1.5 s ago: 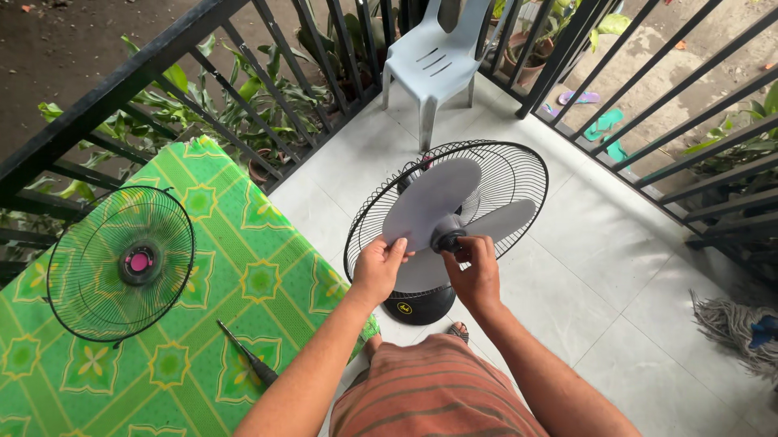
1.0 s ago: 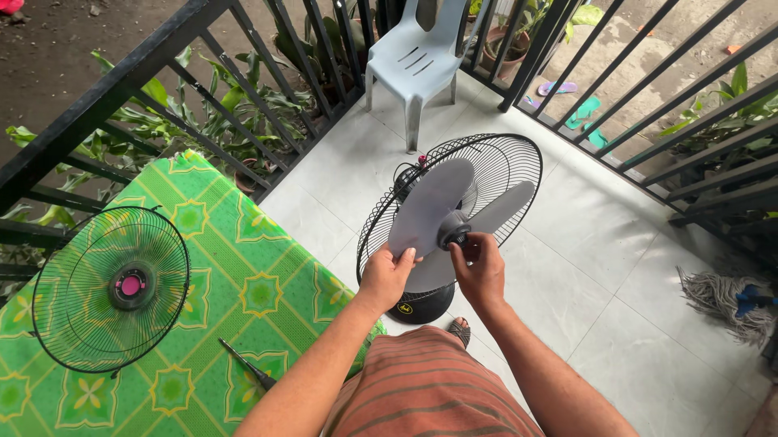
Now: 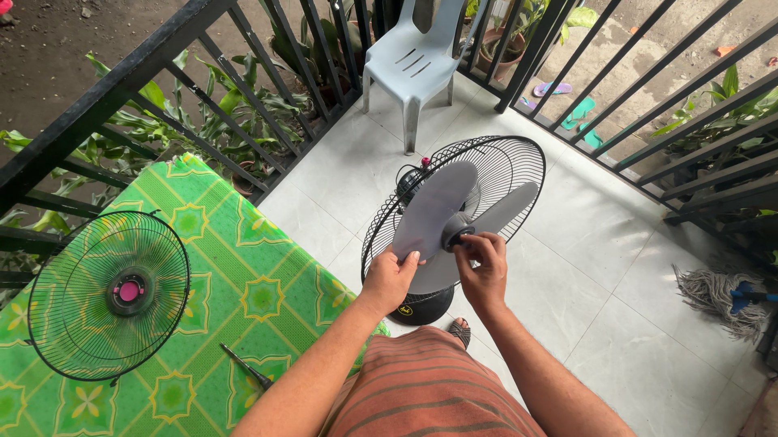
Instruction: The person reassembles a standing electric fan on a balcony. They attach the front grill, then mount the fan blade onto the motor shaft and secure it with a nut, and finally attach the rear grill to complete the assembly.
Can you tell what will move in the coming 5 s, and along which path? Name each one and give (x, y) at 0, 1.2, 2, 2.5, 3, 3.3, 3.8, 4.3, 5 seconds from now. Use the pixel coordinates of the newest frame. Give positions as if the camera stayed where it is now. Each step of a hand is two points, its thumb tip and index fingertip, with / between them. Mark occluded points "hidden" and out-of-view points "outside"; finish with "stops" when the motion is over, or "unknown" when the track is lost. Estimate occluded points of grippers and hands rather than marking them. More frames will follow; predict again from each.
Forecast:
right hand: (456, 249)/(462, 238) (458, 241)/(470, 243) (453, 248)/(468, 237) (456, 251)/(467, 235) (455, 249)/(479, 237) (455, 245)/(469, 241) (459, 243)/(474, 243) (459, 246)/(478, 243) (462, 240)/(470, 243)

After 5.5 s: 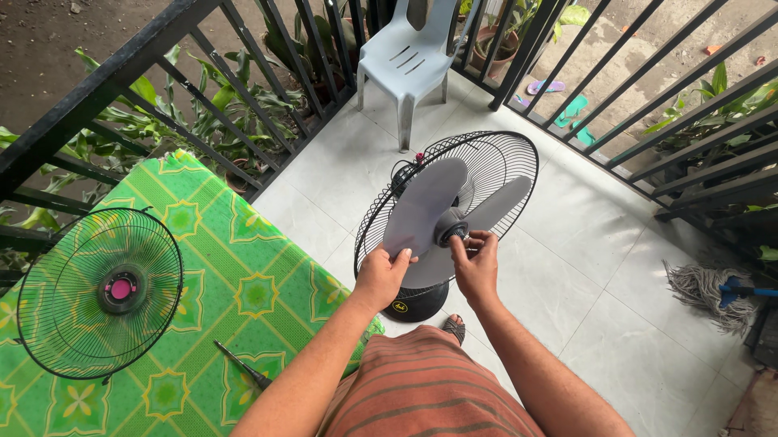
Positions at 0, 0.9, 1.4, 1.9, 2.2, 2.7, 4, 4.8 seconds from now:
right hand: (453, 238)/(469, 234) (451, 243)/(465, 235) (456, 237)/(463, 239) (458, 238)/(462, 244) (449, 239)/(458, 242) (457, 233)/(454, 246) (450, 238)/(461, 241) (456, 236)/(455, 250)

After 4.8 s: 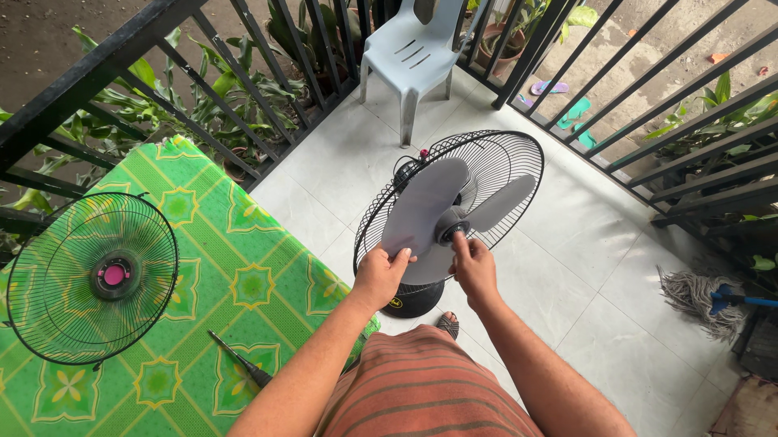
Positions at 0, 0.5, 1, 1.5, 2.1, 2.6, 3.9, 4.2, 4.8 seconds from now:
wire front grill with pink center cap: (96, 278) (96, 278) (96, 278) (96, 278) (96, 278) (95, 278) (442, 321) (710, 348) (521, 269)
left hand: (407, 251)/(409, 247) (406, 252)/(409, 247) (405, 253)/(408, 248) (401, 261)/(398, 253) (187, 330)/(198, 327) (154, 309)/(159, 307) (241, 375)/(274, 344) (471, 229)/(494, 243) (421, 323)/(384, 278)
right hand: (456, 235)/(454, 249) (459, 232)/(455, 249) (450, 233)/(454, 246) (437, 263)/(444, 278) (351, 320)/(358, 318) (371, 301)/(376, 300) (623, 393)/(655, 379) outside (663, 212)/(649, 221)

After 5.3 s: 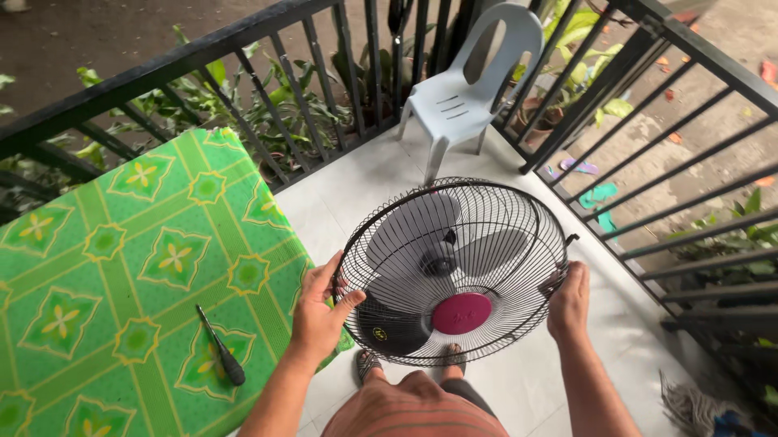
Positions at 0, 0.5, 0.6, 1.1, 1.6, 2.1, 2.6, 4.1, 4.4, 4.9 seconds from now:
wire front grill with pink center cap: (453, 279) (457, 273) (454, 271) (445, 268) (444, 268) (446, 269) (449, 266) (443, 256) stops
left hand: (365, 296)/(341, 253) (372, 287)/(348, 247) (370, 287)/(347, 248) (359, 281)/(338, 243) (358, 283)/(337, 243) (363, 286)/(341, 245) (365, 283)/(343, 243) (367, 283)/(344, 247) (365, 284)/(320, 257) (383, 290)/(334, 262)
right hand: (579, 264)/(560, 266) (556, 255)/(540, 260) (553, 257)/(537, 262) (548, 258)/(533, 261) (548, 260)/(532, 263) (551, 258)/(534, 261) (553, 255)/(537, 258) (540, 248)/(533, 246) (533, 246)/(542, 220) (512, 264)/(536, 218)

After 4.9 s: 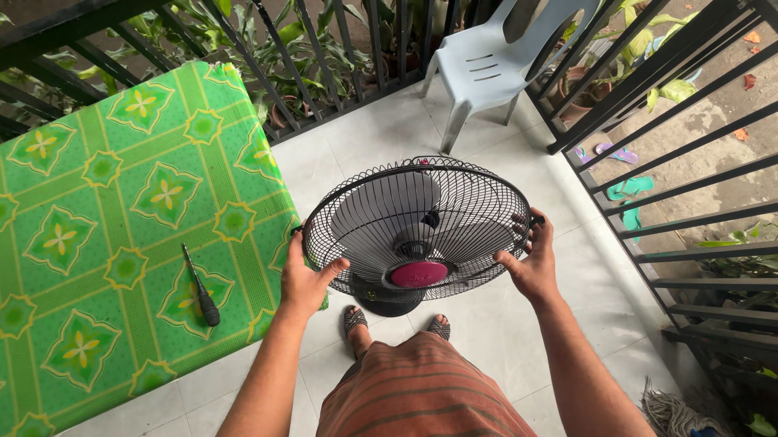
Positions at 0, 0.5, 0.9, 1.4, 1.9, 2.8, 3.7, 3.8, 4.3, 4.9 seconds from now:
left hand: (349, 263)/(307, 225) (349, 259)/(312, 221) (348, 257)/(311, 219) (291, 220)/(322, 212) (296, 217)/(330, 213) (298, 219)/(326, 212) (291, 183)/(335, 209) (288, 183)/(335, 210) (284, 186)/(329, 212) (414, 252)/(384, 191)
right hand: (493, 257)/(533, 210) (495, 256)/(531, 211) (504, 251)/(527, 217) (545, 215)/(518, 213) (549, 214)/(510, 214) (543, 214)/(507, 216) (545, 210)/(501, 212) (545, 210)/(501, 213) (544, 212)/(501, 213) (504, 267)/(480, 273)

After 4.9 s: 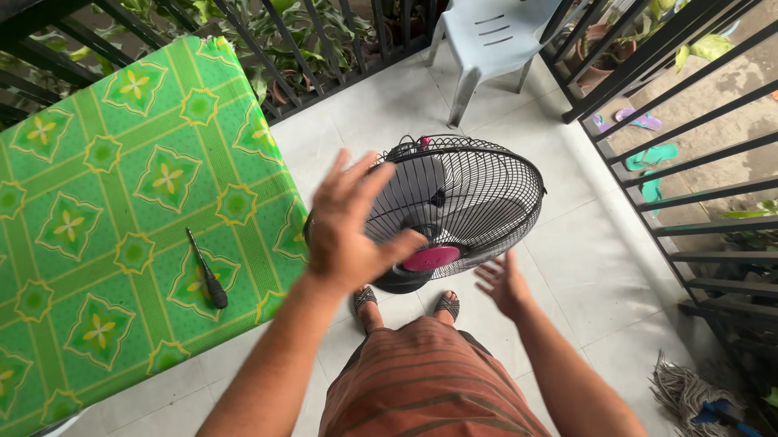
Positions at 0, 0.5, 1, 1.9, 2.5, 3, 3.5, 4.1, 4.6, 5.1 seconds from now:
wire front grill with pink center cap: (428, 221) (431, 222) (427, 222) (428, 217) (450, 217) (455, 217) (451, 214) (439, 209) stops
black standing fan with grey blades: (425, 214) (431, 214) (427, 214) (426, 211) (444, 210) (447, 208) (446, 207) (436, 204) stops
left hand: (413, 237)/(379, 173) (431, 239)/(403, 151) (430, 238)/(405, 152) (439, 235)/(404, 145) (341, 270)/(350, 269) (368, 273)/(384, 263) (365, 270)/(395, 255) (369, 272)/(394, 258) (358, 263)/(366, 255) (397, 284)/(376, 263)
right hand: (513, 246)/(488, 252) (491, 249)/(465, 251) (497, 241)/(464, 247) (498, 243)/(470, 248) (550, 226)/(534, 219) (579, 187)/(542, 179) (576, 186)/(534, 179) (568, 185)/(532, 177) (568, 186)/(529, 183) (563, 188)/(528, 185)

